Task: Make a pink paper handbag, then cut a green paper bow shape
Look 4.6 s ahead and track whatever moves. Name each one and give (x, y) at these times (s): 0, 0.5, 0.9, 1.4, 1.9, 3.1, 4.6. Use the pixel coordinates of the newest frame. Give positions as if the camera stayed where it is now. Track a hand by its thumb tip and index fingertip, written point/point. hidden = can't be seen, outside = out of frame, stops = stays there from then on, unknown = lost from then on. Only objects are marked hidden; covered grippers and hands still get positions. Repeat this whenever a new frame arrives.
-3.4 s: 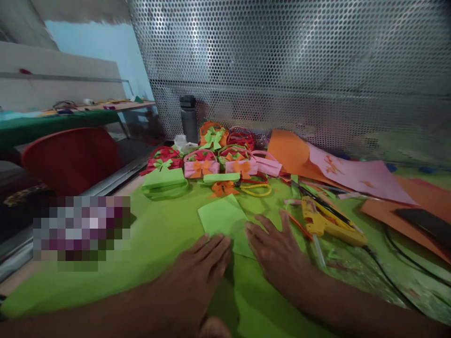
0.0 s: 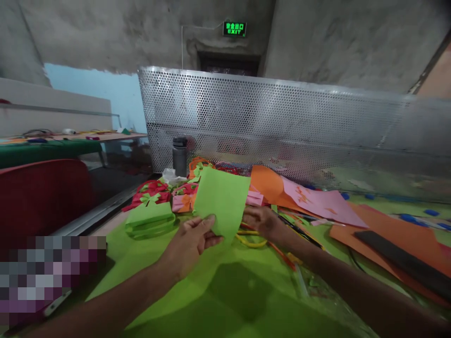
green paper sheet: (221, 205) (238, 292) (234, 336) (231, 282) (228, 276) (226, 275) (227, 271)
left hand: (218, 217)/(219, 219) (216, 266)/(222, 265) (209, 311)/(216, 318) (211, 296)/(211, 309) (209, 290)/(197, 309) (207, 291)/(195, 302) (204, 304)/(237, 303)
right hand: (240, 217)/(233, 216) (261, 265)/(255, 278) (256, 320)/(236, 303) (243, 292)/(247, 292) (244, 286)/(255, 303) (244, 282)/(259, 299) (246, 284)/(258, 299)

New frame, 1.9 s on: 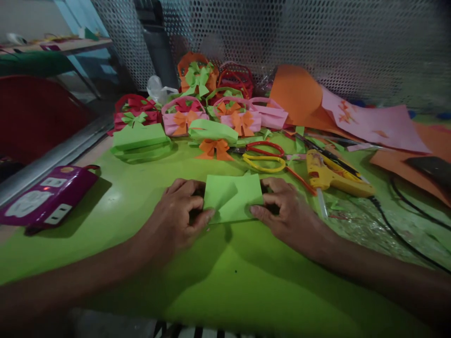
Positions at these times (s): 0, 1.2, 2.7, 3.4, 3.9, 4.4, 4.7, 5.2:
green paper sheet: (233, 198) (230, 197) (231, 194) (231, 194) (229, 197) (227, 196) (228, 188) (236, 188)
left hand: (212, 210)/(200, 223) (210, 210)/(197, 218) (209, 219)/(242, 220) (214, 217)/(237, 221) (188, 223)/(214, 223) unknown
right hand: (250, 208)/(261, 220) (250, 204)/(266, 218) (253, 205)/(265, 218) (260, 229)/(249, 223) (276, 230)/(261, 225) (275, 230)/(269, 231) (272, 229)/(267, 228) (314, 175)/(307, 178)

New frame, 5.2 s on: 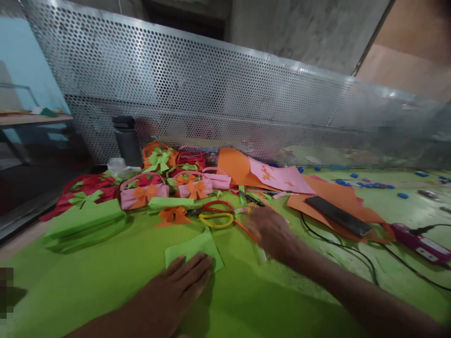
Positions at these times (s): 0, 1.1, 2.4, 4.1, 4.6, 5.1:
green paper sheet: (193, 255) (188, 261) (178, 268) (176, 302) (180, 280) (183, 279)
yellow and black utility knife: (256, 201) (245, 233) (243, 241) (239, 249) (244, 260) (243, 261)
left hand: outside/(214, 275) (181, 282)/(194, 265) (165, 240)/(170, 232) (145, 293)/(161, 267) (175, 260)/(185, 242) (184, 321)/(203, 264)
right hand: (253, 227)/(251, 230) (253, 238)/(247, 224) (255, 248)/(246, 235) (252, 258)/(245, 249) (259, 265)/(255, 259) (256, 266)/(249, 257)

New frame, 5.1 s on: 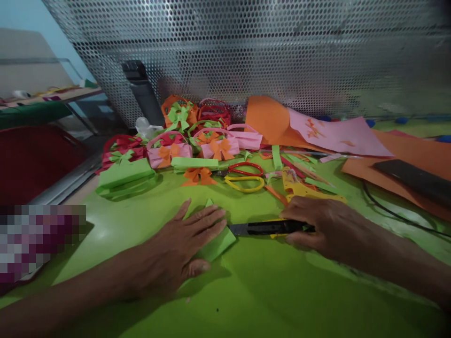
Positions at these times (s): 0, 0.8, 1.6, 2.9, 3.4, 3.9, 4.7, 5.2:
green paper sheet: (208, 235) (208, 232) (206, 231) (205, 233) (205, 234) (205, 233) (205, 235) (193, 232)
yellow and black utility knife: (275, 228) (275, 231) (277, 236) (265, 246) (263, 250) (252, 261) (232, 277) (240, 283)
left hand: (211, 270)/(228, 224) (208, 266)/(232, 235) (208, 265)/(231, 225) (213, 257)/(230, 224) (213, 256)/(228, 222) (215, 256)/(228, 222) (215, 253)/(230, 223) (199, 223)/(205, 186)
right hand: (289, 235)/(281, 224) (289, 237)/(280, 225) (293, 241)/(276, 230) (278, 251)/(261, 242) (272, 257)/(257, 247) (262, 267)/(244, 253) (243, 289)/(232, 279) (270, 287)/(241, 282)

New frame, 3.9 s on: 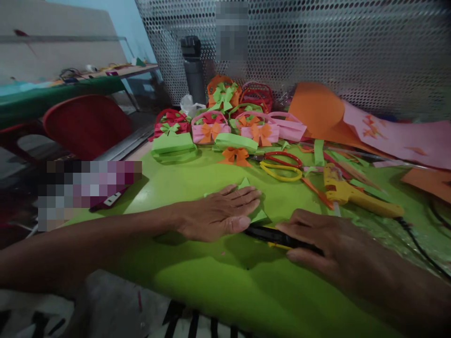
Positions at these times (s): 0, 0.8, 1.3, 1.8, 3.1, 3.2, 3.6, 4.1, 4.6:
green paper sheet: (240, 204) (239, 206) (231, 200) (232, 196) (246, 215) (245, 220) (247, 222) (236, 191) (237, 188)
yellow and black utility knife: (280, 239) (259, 247) (268, 253) (282, 217) (309, 214) (308, 212) (299, 203) (315, 195) (318, 194)
left hand: (252, 223)/(261, 201) (252, 221)/(263, 202) (239, 193)/(246, 163) (230, 222)/(237, 168) (233, 223)/(241, 189) (230, 218)/(240, 188) (231, 217)/(231, 212) (240, 205)/(252, 179) (245, 196)/(242, 191)
right hand: (290, 247)/(273, 231) (270, 259)/(259, 249) (298, 265)/(271, 252) (297, 236)/(279, 222) (297, 199)/(295, 207) (296, 200)/(294, 207) (283, 219)/(292, 211) (291, 210)/(301, 204) (293, 209)/(302, 204)

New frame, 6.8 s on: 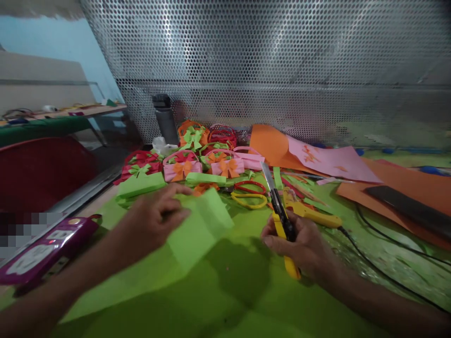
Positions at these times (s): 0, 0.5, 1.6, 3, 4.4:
green paper sheet: (215, 212) (211, 211) (233, 237) (232, 245) (232, 256)
green paper square: (190, 235) (147, 192) stops
yellow and black utility knife: (281, 219) (281, 223) (281, 214) (280, 213) (267, 213)
left hand: (188, 208)/(189, 200) (218, 222)/(209, 212) (228, 239)/(226, 220) (230, 236)/(226, 230) (224, 233)/(220, 200)
right hand: (263, 238)/(268, 232) (264, 239)/(268, 230) (260, 229)/(265, 225) (259, 234)/(268, 225) (259, 234)/(256, 217)

